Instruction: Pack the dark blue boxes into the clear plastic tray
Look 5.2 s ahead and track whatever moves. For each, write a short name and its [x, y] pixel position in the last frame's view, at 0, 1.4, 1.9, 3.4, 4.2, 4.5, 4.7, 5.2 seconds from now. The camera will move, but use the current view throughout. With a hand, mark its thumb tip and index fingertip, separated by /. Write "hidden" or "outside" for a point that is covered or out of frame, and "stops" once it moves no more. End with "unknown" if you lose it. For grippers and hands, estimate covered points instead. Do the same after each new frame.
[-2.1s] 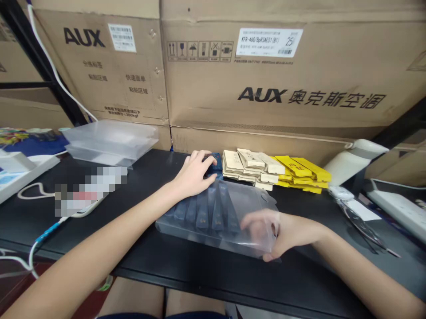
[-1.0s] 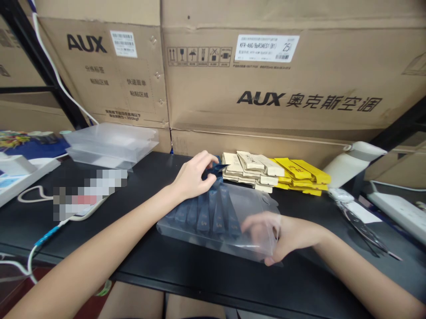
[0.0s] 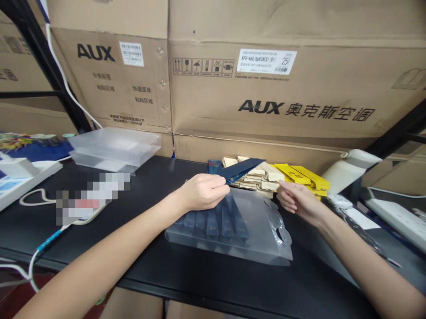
clear plastic tray: [228, 225] [228, 225] [228, 225] [225, 219] [225, 221] [226, 223] [226, 222] [222, 217]
dark blue box: [240, 169] [252, 189] [259, 192] [254, 201] [237, 211] [231, 212] [231, 214] [227, 211]
left hand: [224, 187]/[217, 197] [228, 189]/[232, 185] [232, 192]/[234, 192] [225, 187]/[223, 189] [227, 189]/[226, 191] [221, 184]/[217, 186] [217, 181]/[211, 179] [213, 180]/[204, 175]
right hand: [277, 181]/[287, 200] [261, 195]/[268, 198] [258, 199]/[258, 185] [264, 201]/[253, 192] [241, 227]/[234, 202] [249, 239]/[234, 205] [251, 236]/[236, 210] [248, 230]/[232, 210]

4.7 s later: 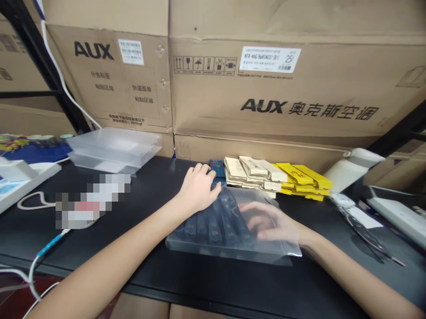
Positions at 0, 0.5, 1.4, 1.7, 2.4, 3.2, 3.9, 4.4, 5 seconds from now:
dark blue box: [235, 215] [231, 213] [233, 216] [234, 215] [243, 224] stops
dark blue box: [217, 167] [217, 167] [217, 167] [217, 167] [217, 167] [217, 167] [218, 158] [243, 184] [251, 195]
left hand: [220, 182]/[214, 180] [216, 181]/[206, 175] [210, 177]/[210, 180] [208, 179]/[207, 185] [215, 183]/[217, 181] [216, 180]/[214, 175] [213, 170]/[215, 164] [229, 170]/[226, 177] [237, 193]/[233, 199]
right hand: [256, 237]/[240, 211] [253, 232]/[236, 211] [253, 233]/[238, 218] [252, 232]/[239, 217] [257, 237]/[247, 226] [255, 237]/[246, 225] [283, 238]/[264, 230] [276, 191]/[269, 183] [271, 194]/[258, 192]

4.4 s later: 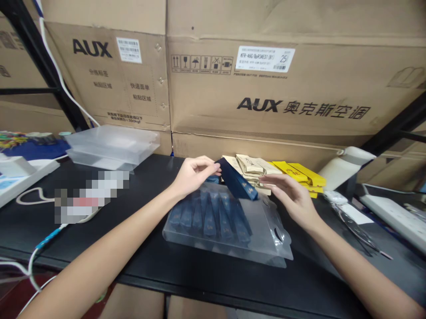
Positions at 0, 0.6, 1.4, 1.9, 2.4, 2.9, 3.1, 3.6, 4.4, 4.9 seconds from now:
clear plastic tray: [226, 223] [226, 223] [226, 223] [226, 223] [215, 213] [215, 212] [215, 212] [216, 210] stops
dark blue box: [238, 180] [246, 191] [247, 188] [250, 186] [269, 186] [274, 200] [271, 203] [256, 203] [247, 204] [244, 206]
left hand: [224, 166]/[221, 173] [231, 188]/[228, 195] [232, 192]/[232, 195] [230, 192]/[231, 188] [218, 186]/[216, 184] stops
right hand: [269, 187]/[264, 179] [265, 190]/[253, 188] [256, 198]/[256, 179] [260, 195]/[262, 179] [278, 180]/[279, 178] [276, 182]/[281, 191] [270, 186]/[275, 195] [270, 210]/[256, 187] [254, 219]/[242, 201] [257, 230]/[241, 204]

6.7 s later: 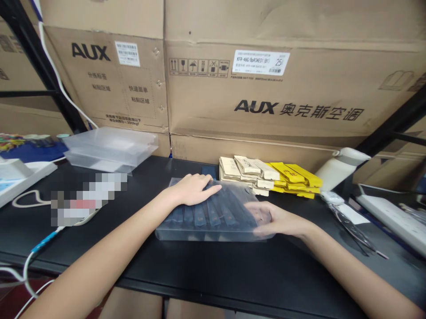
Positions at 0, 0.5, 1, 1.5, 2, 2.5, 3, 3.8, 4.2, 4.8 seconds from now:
dark blue box: [210, 171] [210, 171] [209, 172] [203, 170] [202, 169] [203, 171] stops
left hand: [221, 186]/[210, 188] [220, 186]/[211, 187] [217, 183]/[205, 186] [213, 180]/[200, 182] [213, 182]/[202, 183] [214, 182]/[202, 181] stops
right hand: [253, 235]/[235, 207] [252, 234]/[234, 209] [250, 231]/[238, 206] [249, 227]/[239, 205] stops

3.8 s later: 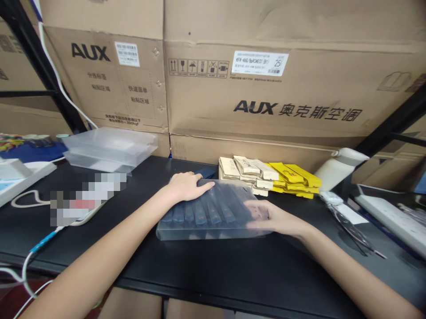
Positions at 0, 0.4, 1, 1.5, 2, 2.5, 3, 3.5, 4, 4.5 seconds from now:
dark blue box: [205, 172] [206, 172] [206, 172] [205, 172] [205, 172] [204, 171] [202, 172] [200, 176] [195, 173] [193, 172]

